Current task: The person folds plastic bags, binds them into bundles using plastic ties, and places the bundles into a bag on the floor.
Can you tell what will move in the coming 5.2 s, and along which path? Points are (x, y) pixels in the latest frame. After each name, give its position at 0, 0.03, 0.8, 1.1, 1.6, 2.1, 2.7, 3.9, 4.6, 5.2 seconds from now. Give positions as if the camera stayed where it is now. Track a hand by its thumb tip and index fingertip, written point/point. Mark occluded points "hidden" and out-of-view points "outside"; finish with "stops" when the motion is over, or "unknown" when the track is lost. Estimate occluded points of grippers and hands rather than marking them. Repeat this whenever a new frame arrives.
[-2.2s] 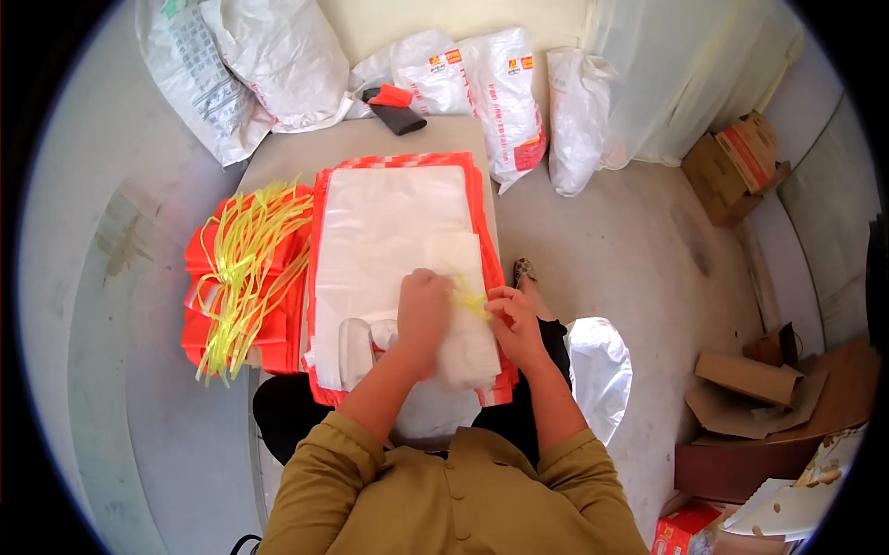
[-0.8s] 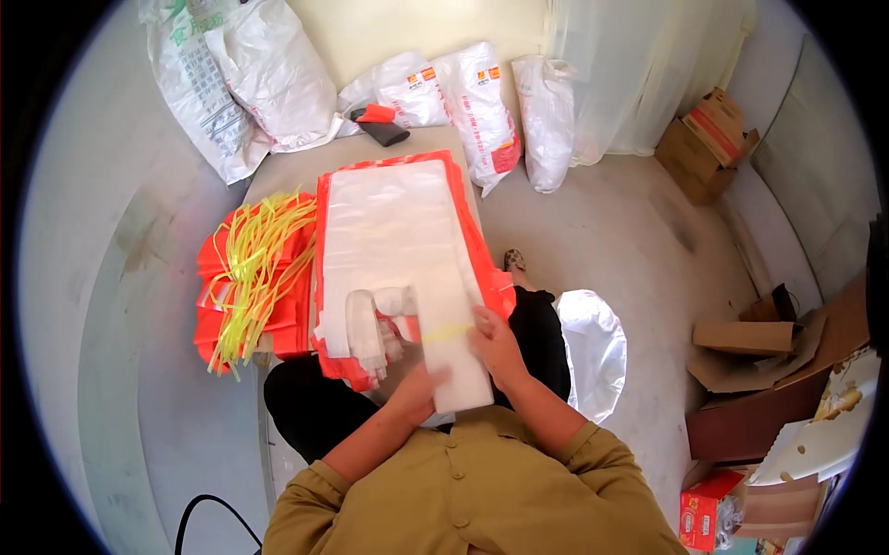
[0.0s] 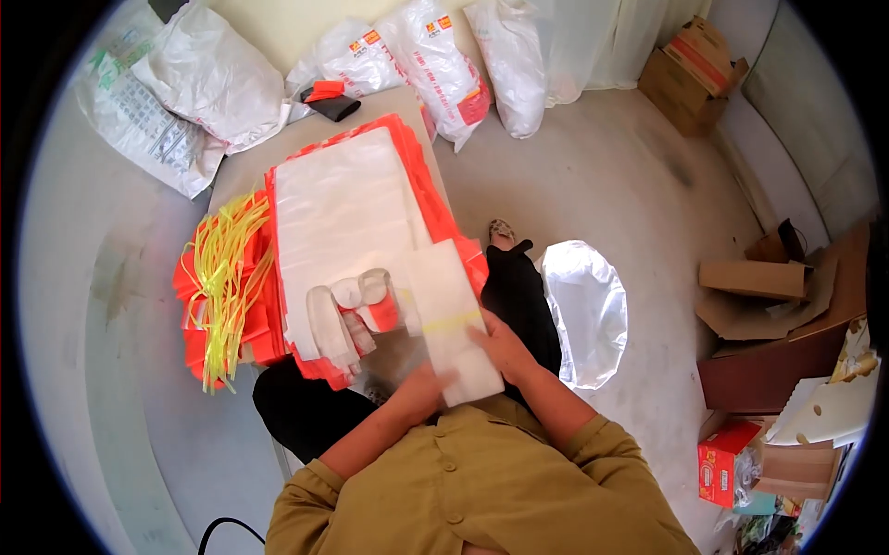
folded white bag bundle with yellow tie: (450, 322) (455, 323) (472, 326) (565, 288) (598, 334) (589, 291) (589, 291) (562, 308) (563, 301) hidden
left hand: (456, 370)/(462, 353) (457, 371)/(464, 354) (433, 316)/(440, 299) (487, 341)/(495, 309) (508, 365)/(518, 351) (505, 358)/(516, 352) (507, 356)/(516, 353) (526, 367)/(531, 357) (527, 362)/(534, 349) (534, 366)/(539, 352)
right hand: (463, 332)/(460, 316) (464, 337)/(462, 319) (478, 369)/(476, 331) (547, 336)/(549, 319) (586, 355)/(583, 343) (573, 361)/(581, 355) (531, 358)/(530, 346) (527, 360)/(526, 354) (535, 344)/(533, 339) (532, 293)/(527, 268)

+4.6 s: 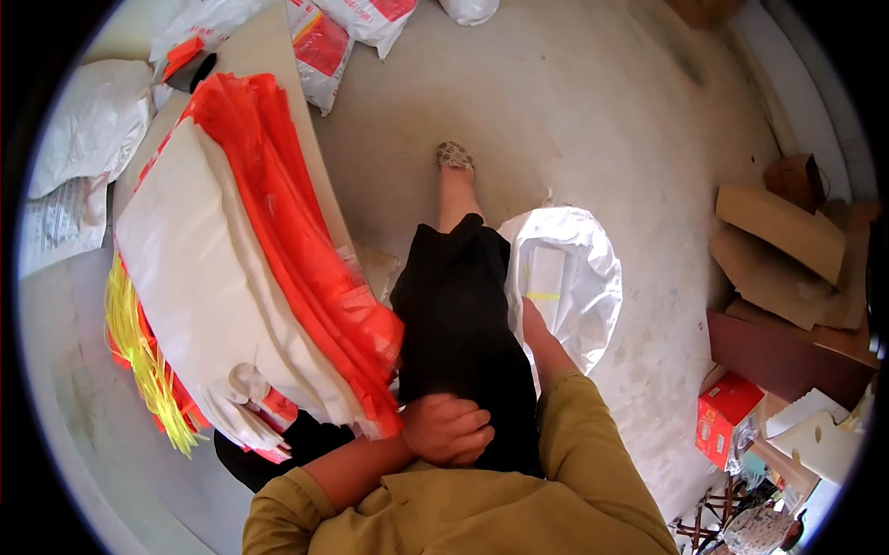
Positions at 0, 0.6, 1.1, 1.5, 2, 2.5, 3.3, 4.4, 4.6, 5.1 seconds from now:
batch of white plastic bags: (204, 284) (204, 284) (204, 284) (204, 284) (204, 284) (215, 297) (206, 302) (199, 301) (200, 310) (204, 303)
left hand: (481, 442)/(489, 430) (491, 448)/(497, 435) (478, 460)/(485, 439) (456, 489)/(466, 471) (222, 418)/(216, 408) (205, 388)/(191, 370) (195, 390)/(193, 386) (173, 401)/(151, 362) (187, 420)/(167, 375) (164, 389)/(167, 356)
right hand: (514, 308)/(511, 299) (469, 406)/(458, 363) (428, 421)/(422, 401) (432, 399)/(429, 384) (428, 393)/(425, 380) (421, 389)/(416, 375) (210, 402)/(189, 363) (191, 371)/(191, 365) (214, 402)/(205, 397) (237, 417)/(221, 419)

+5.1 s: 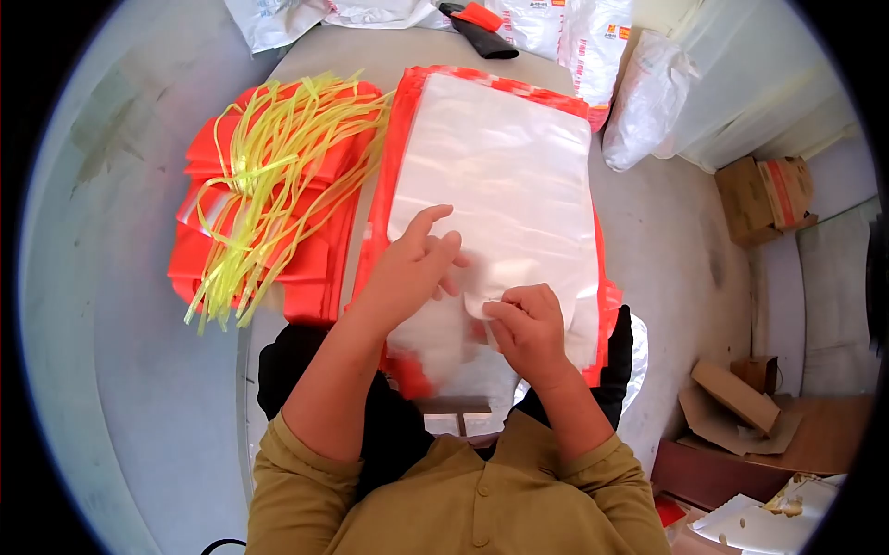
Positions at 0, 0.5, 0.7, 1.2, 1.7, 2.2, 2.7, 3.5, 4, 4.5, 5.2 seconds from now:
batch of white plastic bags: (493, 215) (496, 209) (495, 210) (492, 205) (497, 204) (496, 199) (495, 193) (498, 191) (497, 190) (496, 187) (493, 182)
left hand: (454, 239)/(449, 217) (445, 272)/(465, 237) (462, 290)/(479, 257) (477, 274)/(488, 262) (480, 274)/(490, 262) (466, 293)/(485, 281) (466, 292)/(487, 277) (487, 269)/(483, 260) (464, 280)/(480, 260) (458, 266)/(474, 250) (431, 238)/(441, 216)
right hand: (492, 322)/(495, 312) (497, 315)/(495, 304) (496, 310)/(495, 299) (569, 275)/(566, 258) (564, 316)/(569, 282) (568, 289)/(551, 263) (521, 257)/(511, 241) (521, 283)/(516, 267) (508, 293)/(503, 270) (510, 275)/(501, 255) (517, 263)/(508, 238)

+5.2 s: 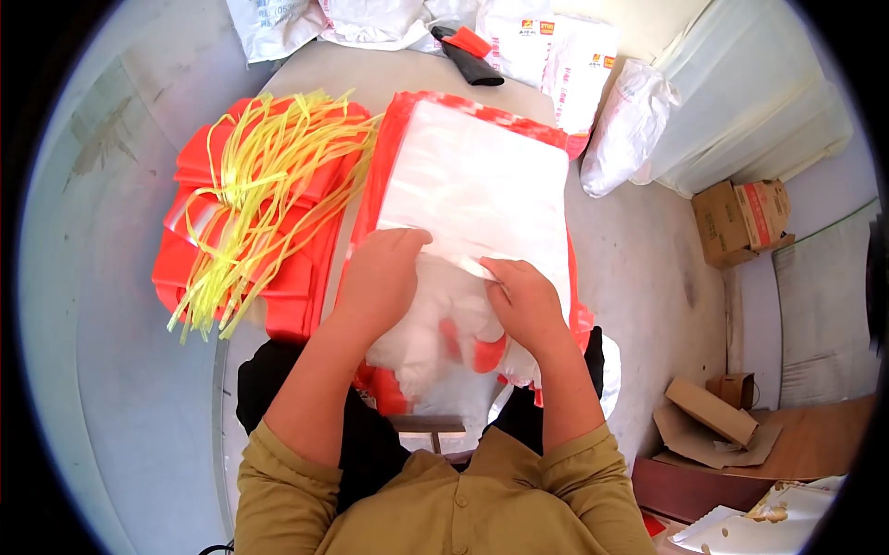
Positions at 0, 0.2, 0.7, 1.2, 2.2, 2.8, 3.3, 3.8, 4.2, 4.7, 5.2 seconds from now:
batch of white plastic bags: (472, 208) (472, 207) (481, 204) (477, 219) (476, 222) (475, 218) (478, 224) (484, 227) (493, 227) (490, 235) (488, 257)
left hand: (413, 261)/(423, 240) (409, 266)/(420, 244) (403, 267)/(420, 259) (421, 296)/(421, 275) (400, 280)/(406, 244) (403, 262)/(420, 245) (413, 271)/(407, 248) (422, 248)/(422, 215) (420, 248)/(415, 215) (435, 261)/(434, 214) (445, 275)/(457, 251)
right hand: (493, 287)/(485, 263) (483, 286)/(483, 253) (508, 285)/(498, 268) (520, 294)/(519, 283) (507, 291)/(494, 252) (533, 267)/(511, 251) (547, 234)/(542, 226) (501, 236)/(498, 208) (528, 271)/(523, 246) (513, 250)/(493, 243) (542, 278)/(534, 259)

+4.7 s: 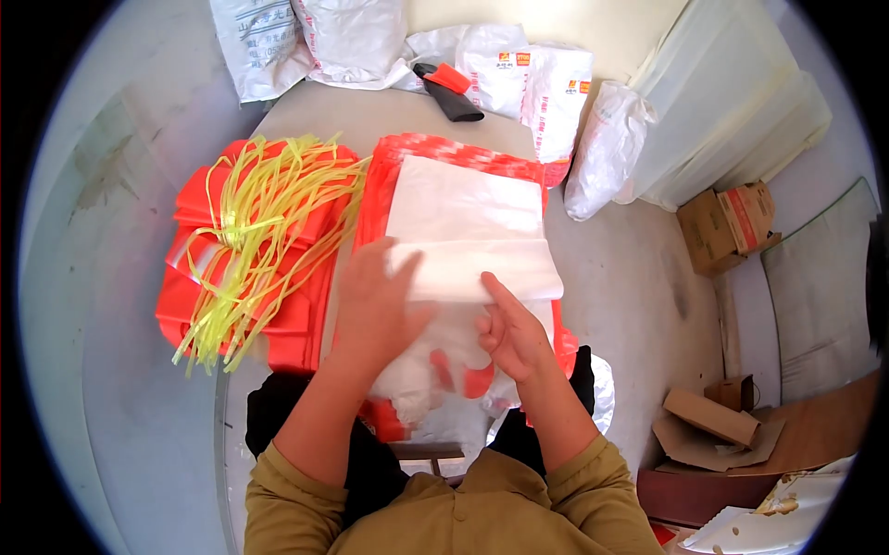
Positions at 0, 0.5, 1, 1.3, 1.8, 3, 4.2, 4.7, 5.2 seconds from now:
batch of white plastic bags: (472, 271) (471, 291) (439, 279) (441, 286) (453, 287) (494, 291) (511, 282) (442, 308) (440, 294)
yellow plastic tie: hidden hidden hidden hidden hidden (405, 259) (433, 261) (395, 237) (490, 289)
left hand: (423, 298)/(420, 255) (433, 310)/(443, 287) (434, 303)/(429, 276) (433, 321)/(416, 279) (320, 293)/(308, 272) (387, 255)/(404, 253) (413, 271)/(447, 271) (433, 289)/(440, 270) (434, 293)/(415, 237)
right hand: (495, 283)/(476, 277) (522, 307)/(515, 289) (486, 285)/(502, 255) (463, 295)/(487, 258) (468, 300)/(488, 260) (505, 290)/(490, 263) (521, 294)/(527, 250) (491, 311)/(496, 276) (509, 295)/(505, 288)

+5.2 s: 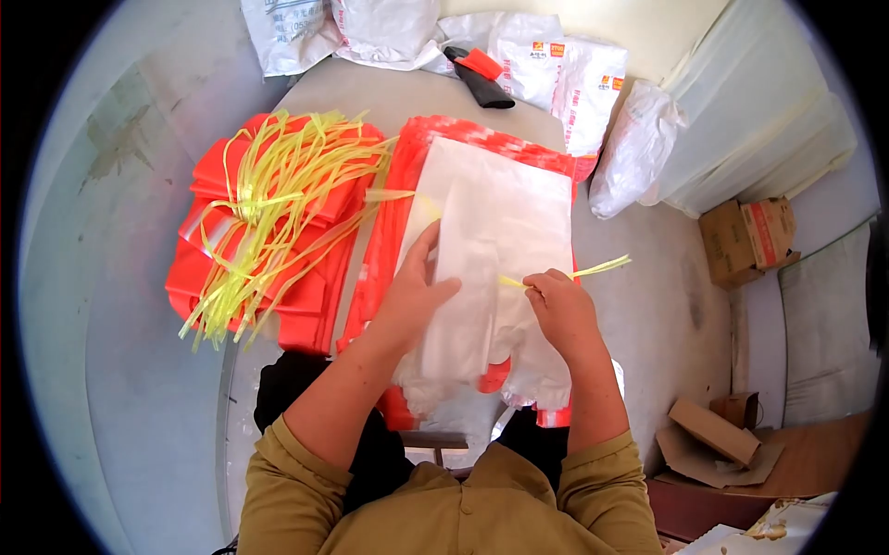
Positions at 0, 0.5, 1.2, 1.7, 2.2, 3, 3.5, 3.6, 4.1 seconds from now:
yellow plastic tie: (514, 283) (515, 288) (492, 266) (492, 265) (437, 249) (465, 249) (460, 260) (453, 261) (447, 261)
left hand: (456, 282)/(441, 222) (441, 273)/(438, 227) (428, 304)/(435, 273) (439, 285)/(445, 265) (477, 300)/(489, 278) (453, 266)/(448, 265) (443, 261)/(445, 257) (429, 260)/(428, 259) (426, 265)/(425, 264)
right hand: (533, 290)/(529, 283) (540, 301)/(539, 299) (507, 266)/(491, 267) (489, 292)/(486, 270) (455, 275)/(448, 265) (466, 273)/(461, 262) (469, 269)/(464, 259) (472, 268)/(467, 254) (458, 260)/(466, 261)

